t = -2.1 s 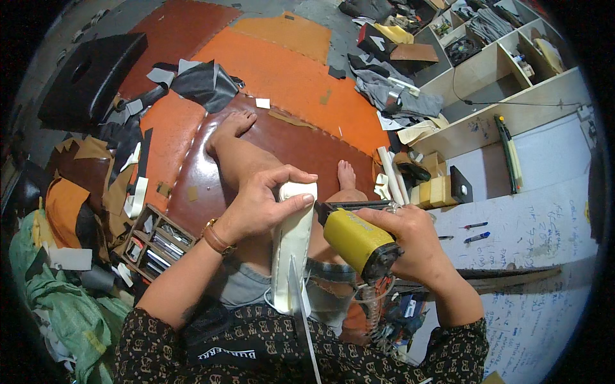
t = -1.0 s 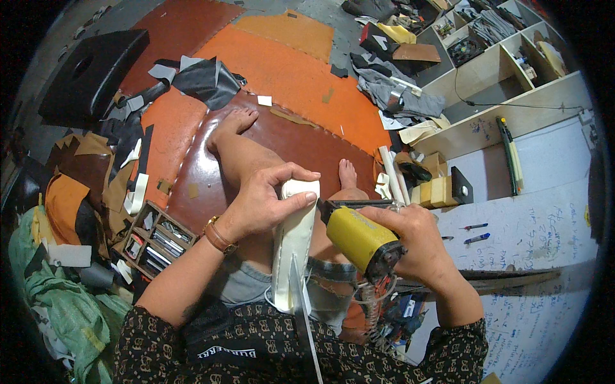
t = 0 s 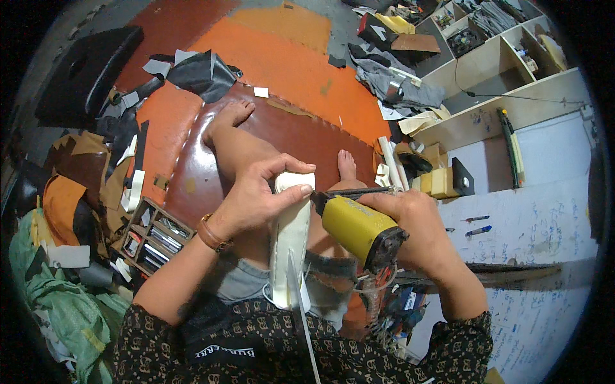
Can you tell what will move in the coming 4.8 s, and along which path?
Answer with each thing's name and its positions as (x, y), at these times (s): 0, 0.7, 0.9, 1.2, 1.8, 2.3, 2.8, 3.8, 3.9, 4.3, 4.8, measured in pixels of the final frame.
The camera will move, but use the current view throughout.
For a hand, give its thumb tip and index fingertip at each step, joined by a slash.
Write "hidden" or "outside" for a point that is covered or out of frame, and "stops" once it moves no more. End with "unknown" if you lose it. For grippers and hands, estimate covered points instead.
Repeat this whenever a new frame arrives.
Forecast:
yellow pneumatic staple gun: (359, 228) (365, 250) (356, 254) (353, 252) (352, 253) (348, 254) (361, 249) (351, 247) (353, 245) (385, 241) (391, 228)
left hand: (308, 191)/(312, 173) (303, 224)/(308, 169) (301, 227)/(309, 169) (302, 227)/(309, 168) (303, 229)/(305, 169) (302, 227)/(305, 170) (307, 226)/(309, 171) (305, 228)/(309, 170) (300, 237)/(309, 164) (306, 240)/(303, 145) (322, 230)/(318, 154)
right hand: (366, 237)/(360, 204) (372, 259)/(363, 222) (365, 263)/(356, 227) (362, 260)/(352, 226) (363, 261)/(353, 229) (366, 252)/(357, 230) (369, 253)/(361, 222) (367, 246)/(363, 221) (372, 247)/(364, 219) (379, 266)/(376, 221) (378, 255)/(379, 216)

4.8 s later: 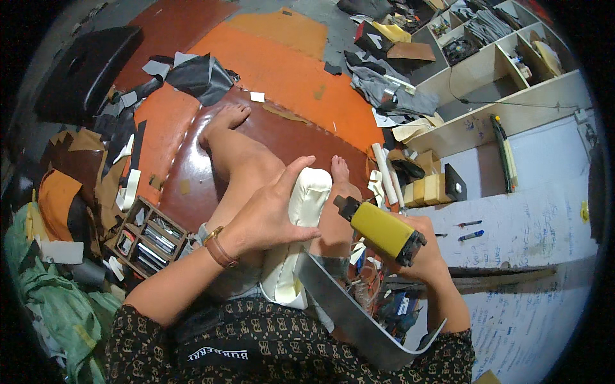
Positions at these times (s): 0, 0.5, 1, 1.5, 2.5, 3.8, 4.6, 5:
white padded armrest with metal bracket: (292, 250) (293, 247) (294, 248) (294, 249) (292, 253) (298, 237) (279, 210) (273, 221)
yellow pneumatic staple gun: (382, 229) (363, 252) (360, 251) (357, 247) (357, 256) (404, 229) (417, 270) (374, 281)
left hand: (315, 231)/(312, 156) (323, 218)/(323, 158) (319, 213)/(321, 158) (321, 216)/(320, 165) (321, 228)/(320, 166) (362, 285)/(394, 263) (216, 49)/(260, 114) (303, 162)/(295, 159)
right hand: (370, 256)/(371, 217) (363, 271)/(359, 224) (362, 270)/(358, 222) (359, 255)/(358, 225) (360, 272)/(354, 232) (389, 232)/(392, 226) (402, 287)/(407, 268) (364, 306)/(362, 290)

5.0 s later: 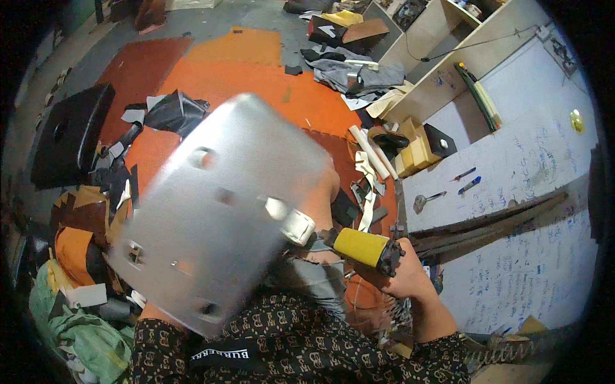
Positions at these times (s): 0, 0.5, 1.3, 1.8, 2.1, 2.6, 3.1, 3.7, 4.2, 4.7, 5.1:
white padded armrest with metal bracket: (250, 211) (304, 218) (327, 182) (327, 182) (340, 182) (344, 188) (331, 188) (336, 191) (257, 208) (249, 182) (268, 205)
yellow pneumatic staple gun: (362, 247) (352, 242) (336, 236) (348, 234) (345, 237) (339, 235) (345, 240) (338, 239) (357, 228) hidden hidden
left hand: (261, 154)/(255, 154) (297, 144)/(286, 166) (325, 161)/(299, 173) (326, 168)/(298, 174) (336, 171)/(305, 175) (338, 172)/(308, 177) (327, 176)/(301, 180) (333, 176)/(301, 179) (313, 148)/(289, 175) (150, 81)/(197, 98) (77, 58)/(157, 69)
right hand: (359, 274)/(353, 258) (349, 262)/(343, 245) (336, 258)/(334, 245) (346, 262)/(346, 248) (349, 262)/(344, 247) (344, 258)/(341, 241) (345, 265)/(345, 248) (341, 263)/(337, 246) (351, 251)/(347, 232) (330, 268)/(332, 264) (325, 259)/(323, 256)

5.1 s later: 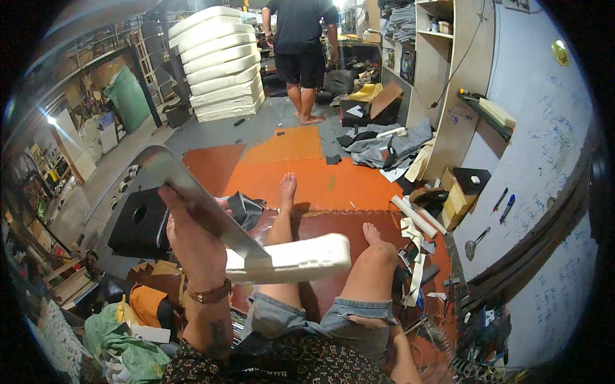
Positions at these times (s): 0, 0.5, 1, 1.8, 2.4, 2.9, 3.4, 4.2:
white padded armrest with metal bracket: (261, 257) (253, 266) (283, 258) (299, 237) (294, 262) (293, 245) (299, 252) (300, 259)
left hand: (163, 190)/(199, 193) (187, 206)/(215, 207) (239, 213)/(255, 220) (289, 239)/(291, 240) (279, 306)/(267, 313) (292, 297)/(294, 306) (304, 300)/(306, 310) (309, 302)/(304, 311)
right hand: (380, 324)/(380, 322) (375, 298)/(380, 291) (326, 320)/(342, 297) (290, 254)/(302, 221) (301, 240)/(312, 225) (293, 218)/(295, 204) (284, 224)/(288, 207) (284, 221)/(289, 213)

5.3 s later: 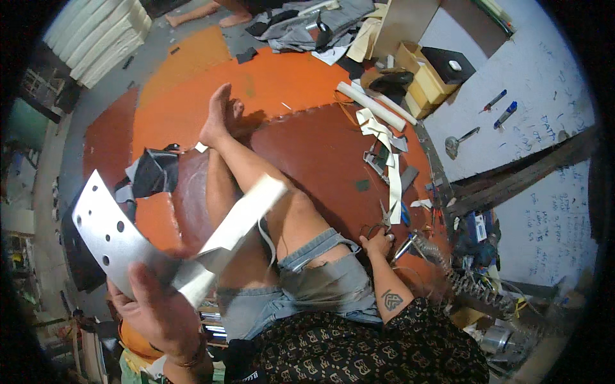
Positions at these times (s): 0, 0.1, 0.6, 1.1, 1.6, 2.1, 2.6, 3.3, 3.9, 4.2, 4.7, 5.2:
white padded armrest with metal bracket: (216, 254) (233, 273) (259, 296) (246, 283) (228, 237) (254, 240) (240, 237) (237, 233) (245, 237) stops
metal scissors: (383, 222) (382, 221) (384, 225) (378, 228) (385, 226) (350, 212) (275, 194) (242, 180) (229, 187) (222, 187) stops
white leather offcut strip: hidden hidden hidden hidden hidden hidden (250, 229) (238, 203) (266, 174) (270, 171) (272, 165) (274, 165)
left hand: (125, 268)/(127, 241) (124, 273)/(131, 246) (254, 327)/(230, 270) (263, 356)/(251, 346) (280, 324)/(257, 282) (228, 188)/(231, 195) (229, 234)/(232, 214) (213, 199)/(215, 197) (228, 165)/(230, 175) (231, 168)/(231, 171) stops
right hand: (362, 240)/(386, 229) (361, 238)/(387, 227) (366, 235)/(390, 226) (367, 234)/(389, 227) (380, 235)/(390, 230) (356, 213)/(361, 213) (324, 234)/(315, 205) (301, 208)/(292, 190) (292, 207)/(292, 186) (286, 205)/(285, 182) stops

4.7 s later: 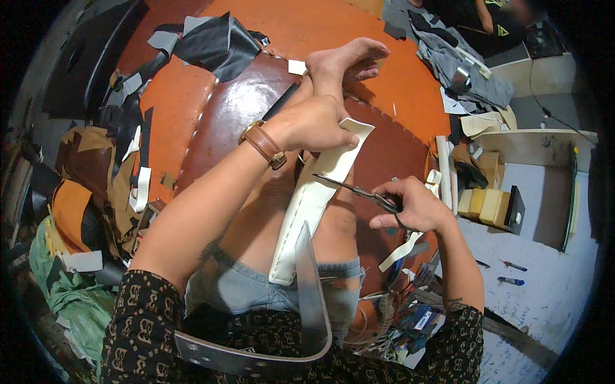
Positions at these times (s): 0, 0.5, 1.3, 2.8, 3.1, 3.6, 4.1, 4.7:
white padded armrest with metal bracket: (300, 225) (300, 224) (299, 222) (306, 233) stops
metal scissors: (363, 193) (360, 189) (378, 221) (382, 215) (397, 188) (382, 174) (370, 172) (371, 172)
white leather offcut strip: (346, 149) (346, 150) (287, 31) stops
left hand: (354, 141)/(338, 138) (351, 141)/(338, 137) (311, 195)/(318, 165) (335, 223)/(331, 153) (345, 224)/(347, 158) (342, 222)/(342, 154) stops
right hand: (371, 229)/(378, 199) (370, 225)/(376, 195) (367, 228)/(361, 233) (377, 252)/(393, 218) (432, 213)/(426, 178) (420, 176)/(412, 156) (404, 170)/(393, 147) (407, 162)/(405, 151)

